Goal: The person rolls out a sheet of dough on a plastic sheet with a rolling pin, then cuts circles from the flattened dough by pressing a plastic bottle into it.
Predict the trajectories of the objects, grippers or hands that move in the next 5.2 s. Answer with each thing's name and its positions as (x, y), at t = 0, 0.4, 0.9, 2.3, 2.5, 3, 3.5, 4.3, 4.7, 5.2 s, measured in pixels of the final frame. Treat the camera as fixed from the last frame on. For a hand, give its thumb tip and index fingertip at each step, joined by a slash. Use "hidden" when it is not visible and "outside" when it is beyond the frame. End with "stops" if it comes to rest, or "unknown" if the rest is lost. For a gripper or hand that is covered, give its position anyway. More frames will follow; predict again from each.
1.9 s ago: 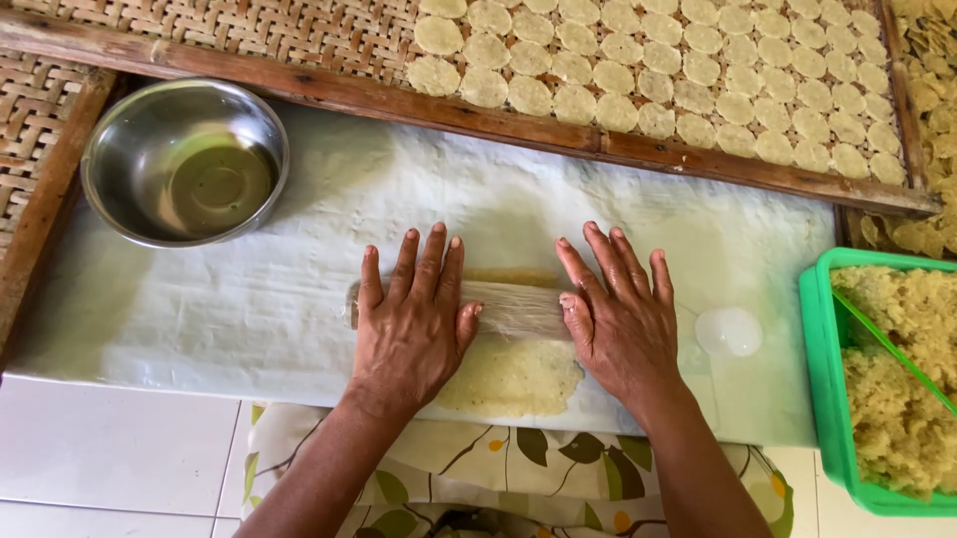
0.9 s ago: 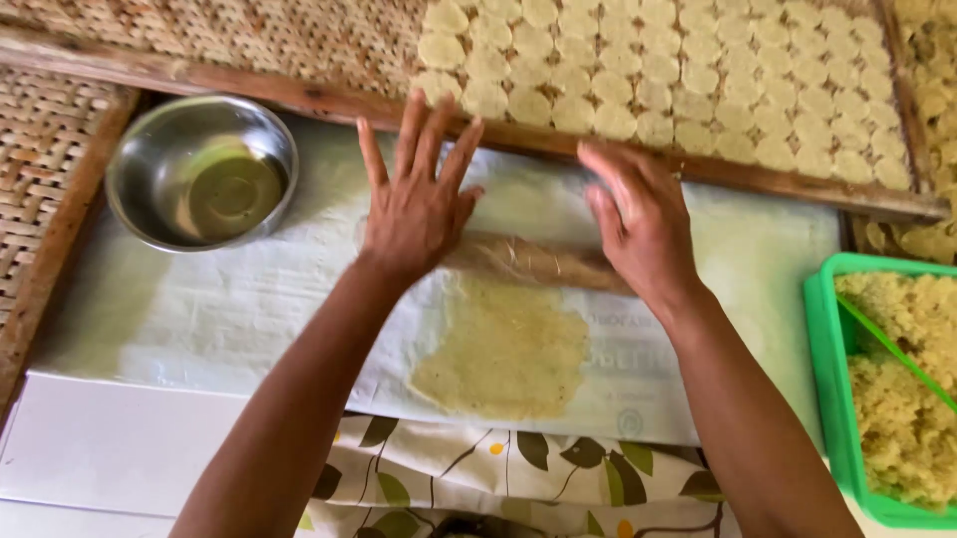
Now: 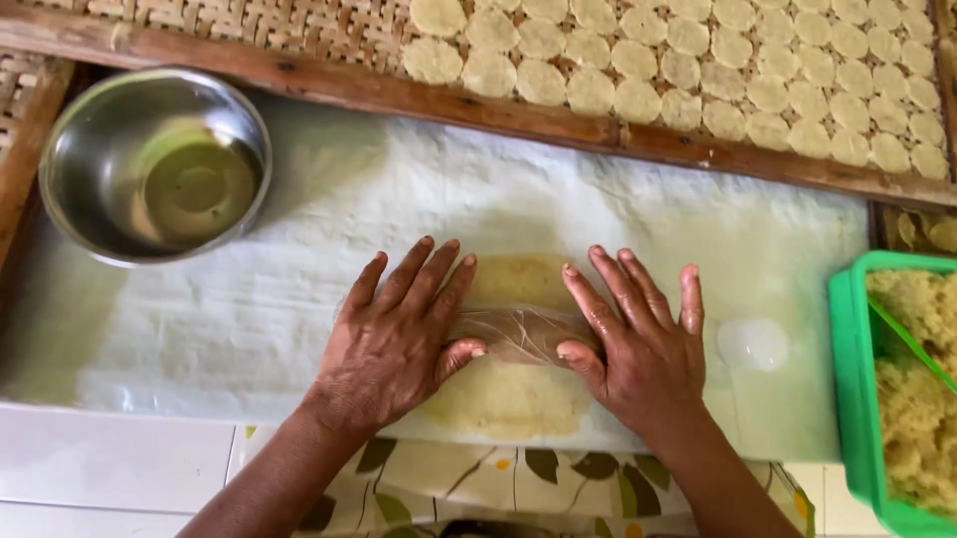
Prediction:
plastic-wrapped wooden rolling pin: (520, 335) (521, 285) (523, 260) (522, 328) (518, 352) (537, 389) (523, 323) (522, 330) (525, 381) (533, 299)
left hand: (484, 345)/(465, 257) (488, 240)/(485, 158) (481, 173)/(490, 90) (458, 346)/(436, 268) (440, 373)/(439, 299) (420, 395)/(451, 325) (477, 287)/(462, 208) (459, 310)/(443, 250) (457, 402)/(438, 321) (443, 306)/(465, 241)
right hand: (556, 340)/(574, 265) (572, 249)/(569, 186) (572, 199)/(575, 134) (576, 342)/(592, 276) (573, 378)/(586, 311) (600, 422)/(598, 352) (573, 295)/(583, 228) (572, 317)/(577, 257) (567, 406)/(598, 328) (583, 340)/(583, 267)

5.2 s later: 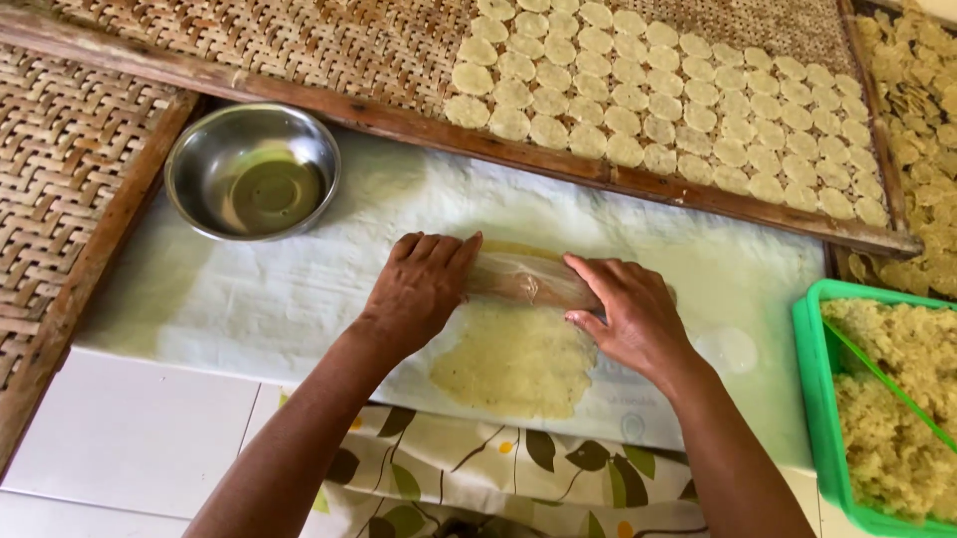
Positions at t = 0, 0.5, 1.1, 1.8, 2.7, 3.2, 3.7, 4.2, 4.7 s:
plastic-wrapped wooden rolling pin: (529, 281) (532, 235) (531, 230) (531, 285) (526, 335) (529, 338) (517, 302) (528, 258) (529, 256)
flattened yellow dough sheet: (514, 338) (514, 338) (514, 338) (514, 338) (521, 302) (520, 319) stops
left hand: (456, 286)/(475, 231) (510, 189)/(500, 123) (506, 191)/(497, 129) (457, 302)/(474, 250) (451, 332)/(481, 276) (452, 338)/(484, 281) (440, 313)/(470, 254) (505, 274)/(485, 209) (511, 223)/(491, 173)
right hand: (572, 318)/(571, 255) (572, 206)/(575, 158) (574, 204)/(569, 156) (572, 308)/(578, 249) (535, 243)/(537, 231) (540, 284)/(538, 269) (557, 346)/(554, 295) (564, 280)/(564, 240) (569, 234)/(567, 206)

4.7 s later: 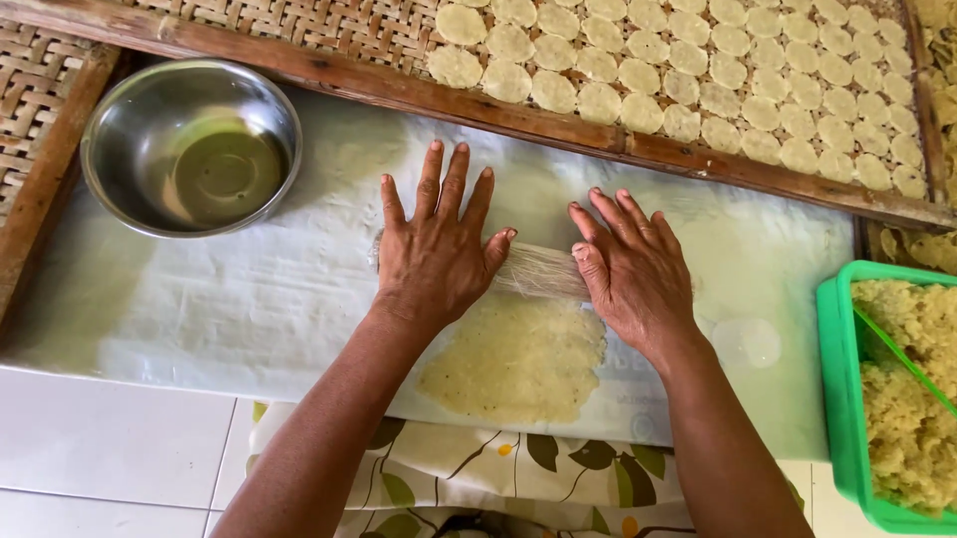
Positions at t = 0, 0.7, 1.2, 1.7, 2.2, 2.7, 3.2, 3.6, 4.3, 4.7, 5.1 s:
plastic-wrapped wooden rolling pin: (531, 271) (534, 265) (534, 271) (542, 334) (535, 381) (524, 272) (531, 338) (534, 366) (534, 266) (529, 255) (534, 242)
left hand: (510, 233)/(486, 170) (495, 231)/(483, 166) (494, 232)/(480, 163) (489, 346)/(485, 272) (485, 415)/(486, 325) (497, 207)/(494, 126) (490, 321)/(469, 248) (476, 389)/(478, 310) (489, 240)/(489, 174) (490, 217)/(502, 141) (493, 187)/(505, 111)
right hand: (579, 246)/(575, 208) (585, 242)/(581, 200) (584, 242)/(582, 204) (579, 353)/(603, 285) (569, 418)/(576, 352) (562, 223)/(559, 168) (562, 324)/(566, 259) (572, 396)/(570, 326) (580, 243)/(567, 196) (583, 226)/(574, 167) (595, 202)/(580, 201)

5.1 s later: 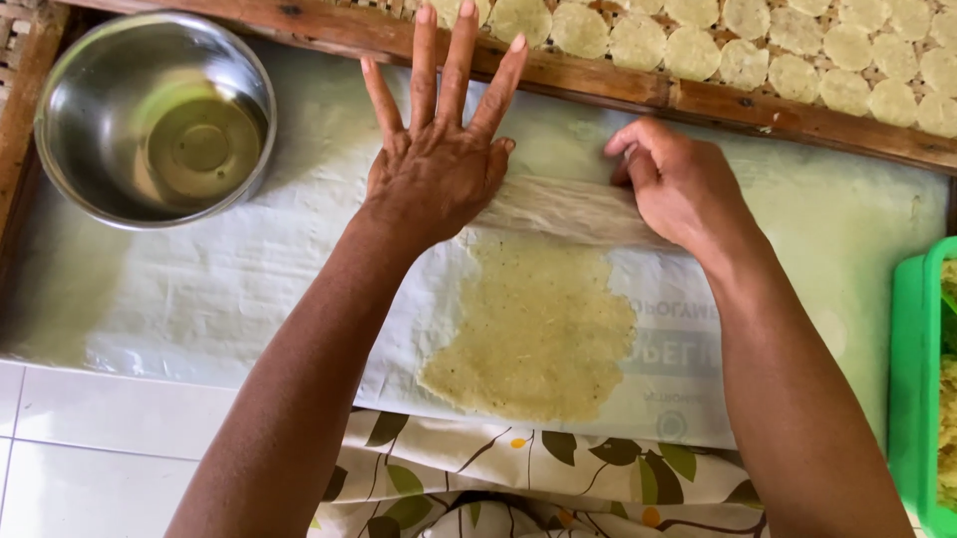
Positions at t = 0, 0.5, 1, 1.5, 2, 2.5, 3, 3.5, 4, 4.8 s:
plastic-wrapped wooden rolling pin: (553, 209) (558, 194) (561, 189) (550, 182) (535, 295) (550, 238) (546, 314) (544, 226) (547, 187) (538, 278)
left hand: (505, 145)/(521, 46) (470, 119)/(529, 20) (466, 77)/(528, 17) (493, 219)/(516, 110) (510, 309)/(495, 210) (516, 142)/(525, 47) (495, 340)/(479, 256) (517, 225)/(487, 166) (520, 122)/(524, 19) (507, 217)/(492, 123)
right hand: (630, 160)/(612, 157) (635, 112)/(617, 99) (642, 88)/(627, 77) (595, 249)/(605, 152) (566, 305)/(590, 219) (604, 156)/(610, 86) (573, 357)/(587, 274) (589, 234)/(597, 178) (603, 142)/(616, 61) (589, 229)/(587, 172)

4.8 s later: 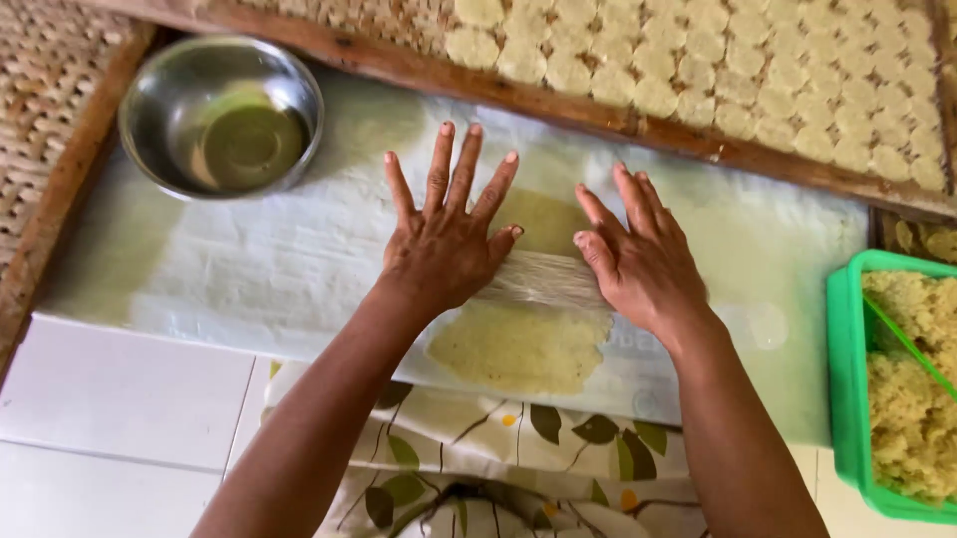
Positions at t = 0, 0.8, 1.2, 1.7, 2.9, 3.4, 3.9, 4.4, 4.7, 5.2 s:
plastic-wrapped wooden rolling pin: (541, 279) (537, 338) (541, 353) (539, 300) (545, 287) (543, 330) (541, 301) (547, 308) stops
left hand: (516, 224)/(505, 147) (483, 360)/(470, 284) (486, 384)/(476, 307) (504, 255)/(495, 180) (518, 281)/(504, 202) (505, 392)/(497, 304) (466, 226)/(487, 200) (470, 207)/(478, 192) (478, 204)/(502, 174) (490, 209)/(498, 199)
right hand: (584, 238)/(582, 193) (587, 358)/(592, 299) (591, 382)/(598, 320) (570, 264)/(577, 203) (565, 288)/(579, 217) (566, 390)/(588, 303) (605, 247)/(586, 215) (585, 227)/(587, 216) (584, 228)/(584, 204) (578, 238)/(582, 223)

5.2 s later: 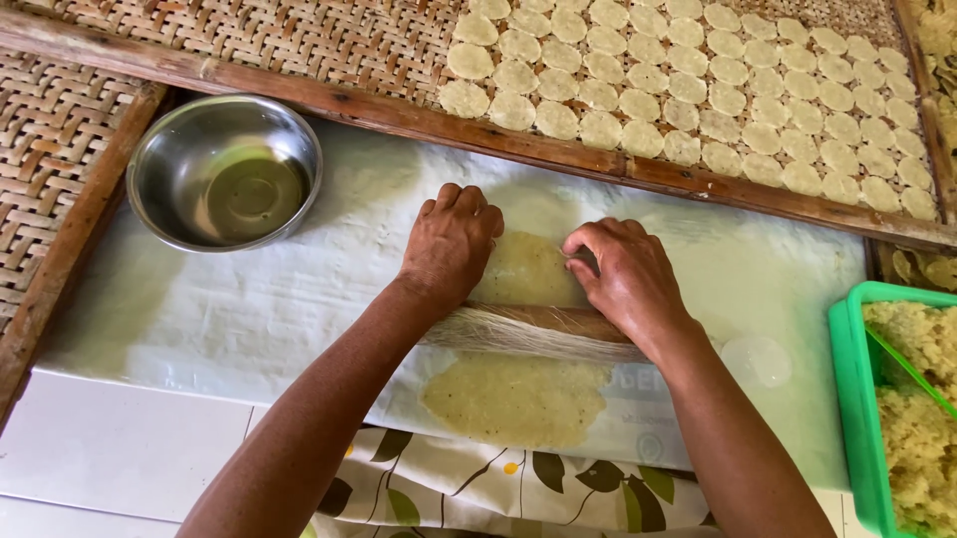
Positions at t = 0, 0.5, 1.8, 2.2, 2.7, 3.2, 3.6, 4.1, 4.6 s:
plastic-wrapped wooden rolling pin: (546, 332) (546, 332) (546, 332) (546, 332) (538, 343) (536, 297) (539, 272) (542, 301) (542, 302)
left hand: (482, 241)/(489, 231) (489, 250)/(497, 238) (490, 275)/(492, 267) (493, 299)/(480, 277) (453, 319)/(455, 305) (473, 246)/(491, 172) (462, 183)/(498, 105) (472, 259)/(474, 196) (479, 275)/(471, 211)
right hand: (570, 266)/(573, 251) (578, 279)/(564, 265) (578, 290)/(574, 271) (578, 309)/(574, 290) (577, 392)/(575, 316) (570, 296)/(573, 239) (581, 215)/(580, 159) (596, 270)/(579, 221) (595, 272)/(592, 220)

